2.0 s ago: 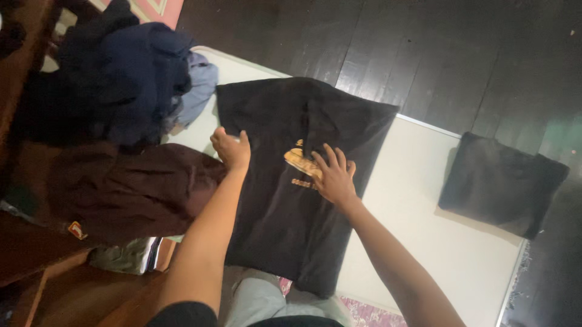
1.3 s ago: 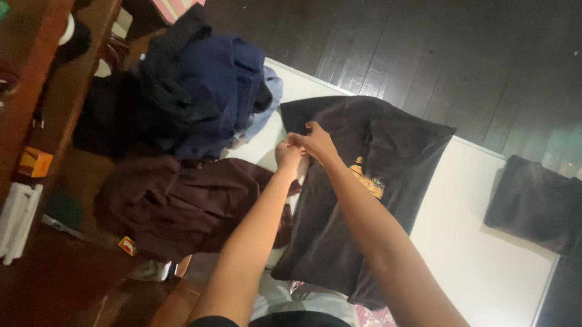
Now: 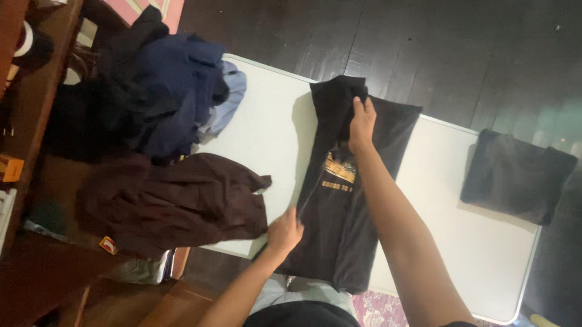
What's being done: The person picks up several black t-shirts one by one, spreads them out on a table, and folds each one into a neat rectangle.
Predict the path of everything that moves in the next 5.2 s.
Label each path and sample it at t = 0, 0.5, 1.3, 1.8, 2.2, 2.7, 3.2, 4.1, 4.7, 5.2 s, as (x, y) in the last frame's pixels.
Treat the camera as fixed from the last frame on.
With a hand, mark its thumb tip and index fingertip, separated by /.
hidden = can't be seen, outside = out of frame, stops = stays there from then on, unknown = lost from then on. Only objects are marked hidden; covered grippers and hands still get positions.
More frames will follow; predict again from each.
black t-shirt with orange print: (347, 183) (342, 180) (342, 182) (348, 185) (340, 184) (343, 189) (339, 191) (344, 196) (339, 206) (343, 219)
left hand: (299, 221)/(293, 208) (312, 268)/(309, 259) (312, 277)/(310, 268) (293, 270)/(281, 258) (294, 264)/(285, 260) (283, 262)/(273, 258) (297, 252)/(284, 240) (293, 259)/(286, 252) (285, 270)/(280, 262) (277, 291)/(295, 277)
right hand: (356, 99)/(351, 94) (383, 115)/(387, 113) (375, 144)/(388, 133) (322, 262)/(326, 262) (311, 270)/(318, 270) (344, 268)/(357, 257) (342, 266)/(358, 247) (345, 274)/(346, 267) (340, 290)/(348, 280) (345, 311)/(343, 287)

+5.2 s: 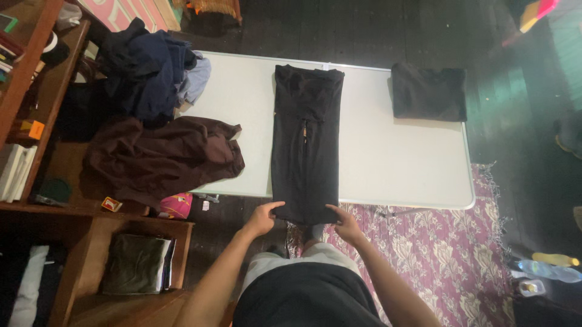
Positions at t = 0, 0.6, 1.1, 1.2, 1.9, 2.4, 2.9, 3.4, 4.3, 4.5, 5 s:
black t-shirt with orange print: (306, 144) (305, 143) (310, 133) (311, 131) (310, 132) (307, 132) (308, 135) (308, 131) (308, 138) stops
left hand: (270, 219)/(283, 205) (269, 213)/(282, 205) (284, 164)/(274, 162) (285, 160)/(273, 155) (280, 176)/(275, 174) (284, 175)/(282, 180) (275, 183)/(273, 184) (282, 169)/(282, 168) (279, 184)/(273, 180) (277, 185)/(270, 182) (281, 169)/(277, 172)
right hand: (334, 227)/(326, 205) (339, 215)/(330, 205) (341, 175)/(341, 167) (339, 167)/(346, 159) (332, 183)/(336, 180) (331, 180)/(328, 181) (331, 190)/(332, 190) (335, 169)/(335, 168) (333, 193)/(335, 192) (334, 195)/(335, 191) (328, 176)/(335, 176)

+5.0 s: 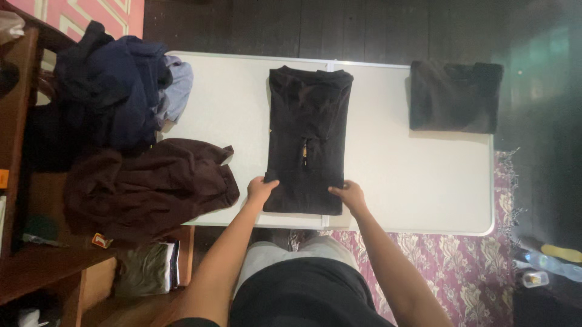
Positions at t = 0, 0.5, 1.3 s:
left hand: (278, 182)/(274, 183) (278, 175)/(278, 174) (274, 203)/(266, 199)
right hand: (330, 190)/(337, 187) (332, 179)/(329, 174) (336, 205)/(345, 202)

